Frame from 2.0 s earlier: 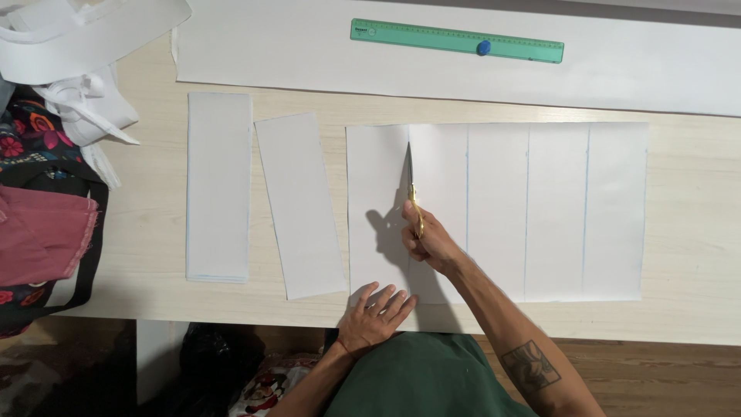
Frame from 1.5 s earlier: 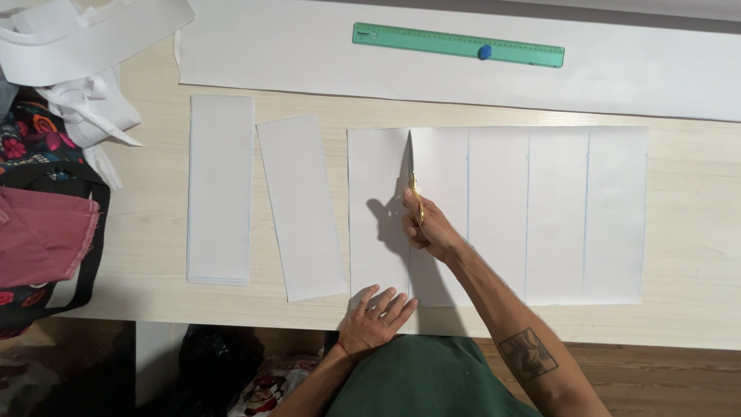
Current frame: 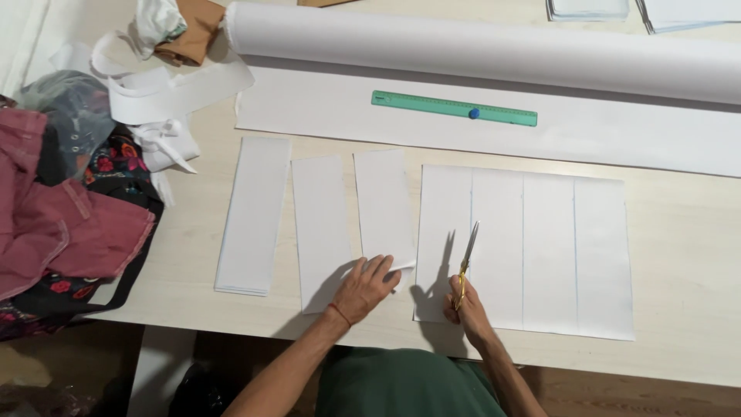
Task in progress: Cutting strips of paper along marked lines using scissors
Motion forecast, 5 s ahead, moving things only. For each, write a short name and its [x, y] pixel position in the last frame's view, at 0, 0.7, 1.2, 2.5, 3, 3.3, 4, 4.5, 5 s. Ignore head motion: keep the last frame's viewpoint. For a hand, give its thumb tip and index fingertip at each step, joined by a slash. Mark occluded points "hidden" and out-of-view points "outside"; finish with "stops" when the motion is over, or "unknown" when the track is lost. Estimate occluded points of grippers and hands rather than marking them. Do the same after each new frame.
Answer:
gold-handled scissors: [464, 269] [463, 271] [465, 268] [465, 273] [439, 272] [422, 273] [447, 377] [437, 371] [435, 370]
white sheet with blue lines: [523, 250] [523, 250] [523, 250] [523, 250] [501, 264] [487, 261] [491, 257] [496, 253] [493, 251]
white paper strip: [384, 211] [318, 221] [324, 217] [261, 210] [257, 207] [256, 207] [268, 209] stops
left hand: [385, 281]/[397, 274] [329, 267]/[307, 270] [330, 253]/[305, 221] [292, 217]/[252, 193] [293, 221]/[252, 200] [288, 219]/[251, 201] [421, 330]/[419, 316] [430, 325]/[429, 328] [431, 322]/[431, 326]
right hand: [454, 275]/[450, 289] [452, 273]/[448, 289] [455, 272]/[450, 288] [454, 275]/[450, 292] [428, 275]/[424, 292] [410, 277]/[408, 292] [453, 406]/[441, 393] [429, 386]/[430, 403] [426, 385]/[428, 400]

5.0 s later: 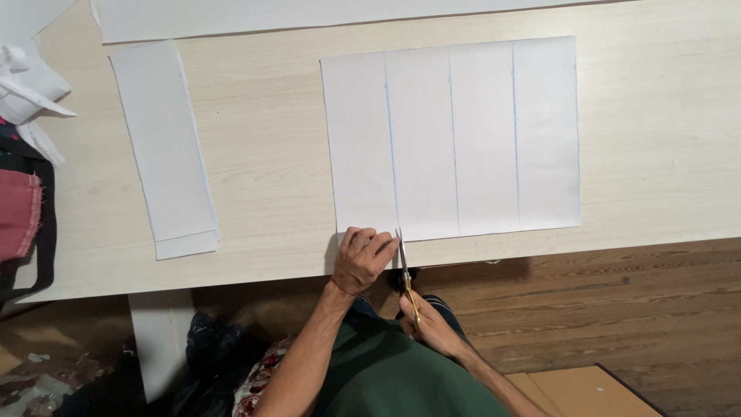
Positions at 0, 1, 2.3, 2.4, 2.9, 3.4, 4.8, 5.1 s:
gold-handled scissors: [408, 281] [405, 278] [405, 258] [405, 257] [404, 248] [403, 234] [407, 226] [404, 220]
left hand: [393, 236]/[394, 240] [391, 237]/[395, 240] [392, 244]/[394, 244] [392, 244]/[395, 244] [394, 242]/[391, 248] [396, 246]/[391, 253] [393, 258]/[398, 242] [385, 259]/[391, 248]
right hand: [399, 298]/[405, 312] [397, 299]/[403, 313] [398, 274]/[405, 293] [399, 272]/[406, 291] [399, 263]/[403, 282] [399, 247]/[386, 262] [405, 229]/[392, 250] [397, 228]/[390, 248]

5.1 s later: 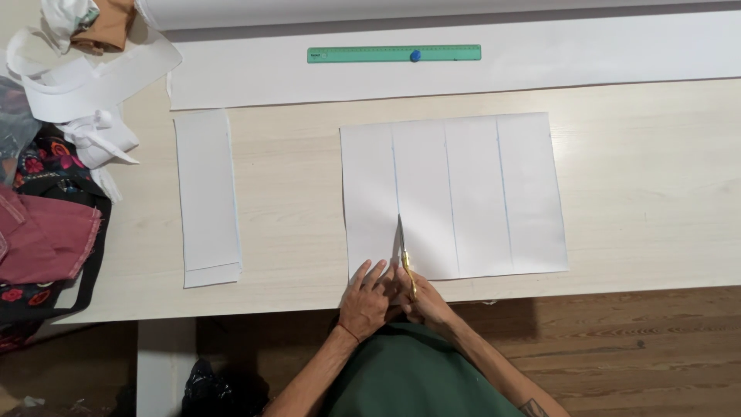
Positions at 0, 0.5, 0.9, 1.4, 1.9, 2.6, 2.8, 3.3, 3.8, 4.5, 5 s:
gold-handled scissors: [404, 257] [405, 250] [404, 245] [403, 232] [400, 221] [398, 204] [398, 200] [396, 191] [393, 179] [389, 160] [387, 150]
left hand: [387, 295]/[393, 285] [391, 295]/[401, 280] [404, 296]/[396, 285] [404, 307]/[395, 295] [409, 306]/[399, 289] [409, 303]/[402, 283] [409, 304]/[404, 280] [411, 304]/[408, 274] stops
right hand: [398, 264]/[392, 284] [397, 258]/[390, 274] [396, 251]/[391, 269] [395, 243]/[406, 264] [393, 231]/[404, 250] [391, 212]/[403, 232] [391, 209]/[404, 229] [389, 199]/[401, 220] [387, 184]/[397, 205] [382, 165]/[393, 187] [380, 154]/[392, 177]

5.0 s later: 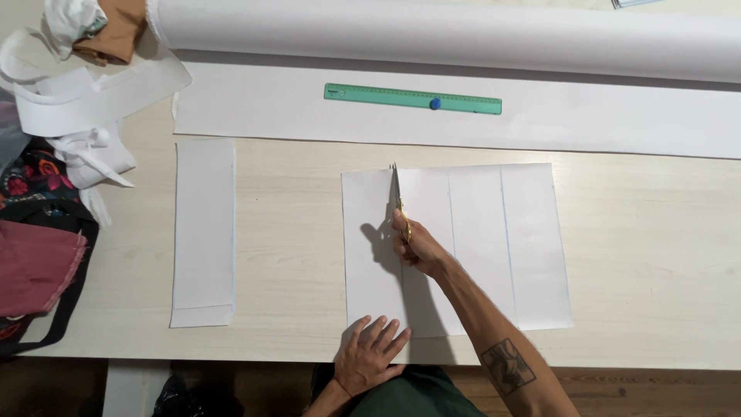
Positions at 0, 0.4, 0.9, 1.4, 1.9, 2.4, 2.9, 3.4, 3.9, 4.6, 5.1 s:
gold-handled scissors: [399, 206] [396, 205] [470, 259] [510, 288] [509, 284] [500, 283] [459, 286] [421, 354] [407, 383] [399, 376] [398, 376]
white sheet with blue lines: [455, 249] [450, 247] [477, 245] [477, 245] [477, 245] [477, 245] [437, 250] [404, 258] [404, 244] stops
white paper strip: hidden [368, 255] [360, 252] [332, 241] [202, 231] [200, 238] [219, 236] stops
left hand: [406, 365]/[408, 331] [405, 364]/[407, 330] [353, 315]/[327, 279] [282, 268]/[282, 258] [177, 287]/[182, 283] [221, 237]/[171, 221] [251, 212]/[210, 200] [323, 282]/[306, 262] [383, 343]/[377, 336] [384, 338]/[384, 340] [381, 340]/[384, 340]
right hand: [393, 210]/[402, 233] [388, 206]/[398, 227] [456, 271]/[457, 285] [493, 290]/[489, 305] [490, 287]/[485, 304] [483, 286]/[482, 304] [442, 293]/[441, 307] [424, 371]/[416, 386] [408, 404]/[408, 416] [394, 400]/[381, 398] [393, 400]/[378, 389]

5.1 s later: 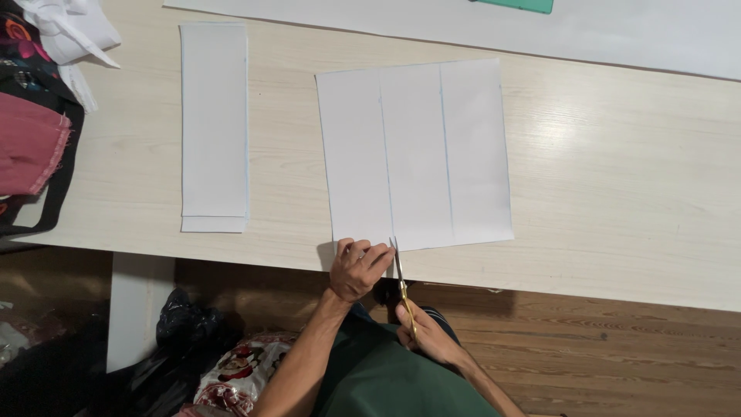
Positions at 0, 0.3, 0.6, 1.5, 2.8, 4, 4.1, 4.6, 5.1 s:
gold-handled scissors: [402, 287] [401, 287] [401, 286] [398, 271] [396, 248] [394, 229] [394, 229] [394, 217] [389, 205]
left hand: [388, 249]/[391, 250] [387, 249]/[390, 249] [386, 252]/[390, 250] [383, 258]/[389, 253] [385, 256]/[378, 266] [388, 267]/[392, 253] [392, 268]/[392, 253] [402, 275]/[390, 259] [399, 279]/[386, 269]
right hand: [395, 307]/[379, 299] [394, 307]/[385, 311] [394, 307]/[394, 318] [391, 292]/[401, 306] [389, 264]/[378, 272] [390, 241]/[380, 254] [388, 240]/[380, 253] [386, 227]/[387, 247] [382, 217]/[391, 238]

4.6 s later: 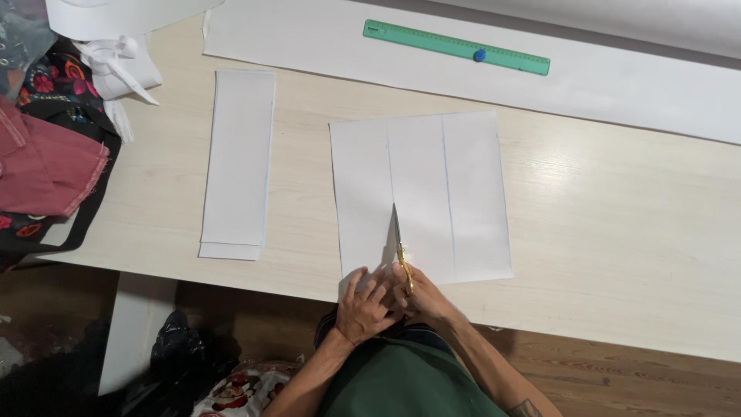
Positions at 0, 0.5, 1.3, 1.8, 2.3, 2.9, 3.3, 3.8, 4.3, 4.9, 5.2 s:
gold-handled scissors: [401, 251] [397, 240] [398, 219] [397, 208] [395, 196] [392, 180] [392, 169] [389, 155] [393, 142] [511, 239] [509, 240]
white sheet with blue lines: [421, 202] [420, 205] [420, 207] [421, 205] [421, 204] [420, 205] [421, 204] [420, 205] [447, 205] stops
white paper strip: hidden hidden hidden hidden hidden hidden hidden [363, 207] [361, 209] [344, 200] [322, 166]
left hand: [407, 308]/[395, 292] [403, 312]/[390, 301] [406, 303]/[396, 292] [408, 304]/[399, 289] [408, 303]/[403, 282] [408, 302]/[403, 279] [408, 302]/[404, 279] [407, 302]/[403, 279] [406, 302]/[401, 280] [327, 259]/[307, 219] [286, 214]/[291, 196]
right hand: [393, 261]/[393, 280] [390, 251]/[397, 271] [391, 229]/[401, 251] [390, 217]/[401, 239] [388, 205]/[399, 226] [387, 187]/[397, 209] [384, 176]/[395, 198] [382, 160]/[394, 183] [389, 146]/[397, 171] [494, 246]/[485, 257] [493, 247]/[487, 263]

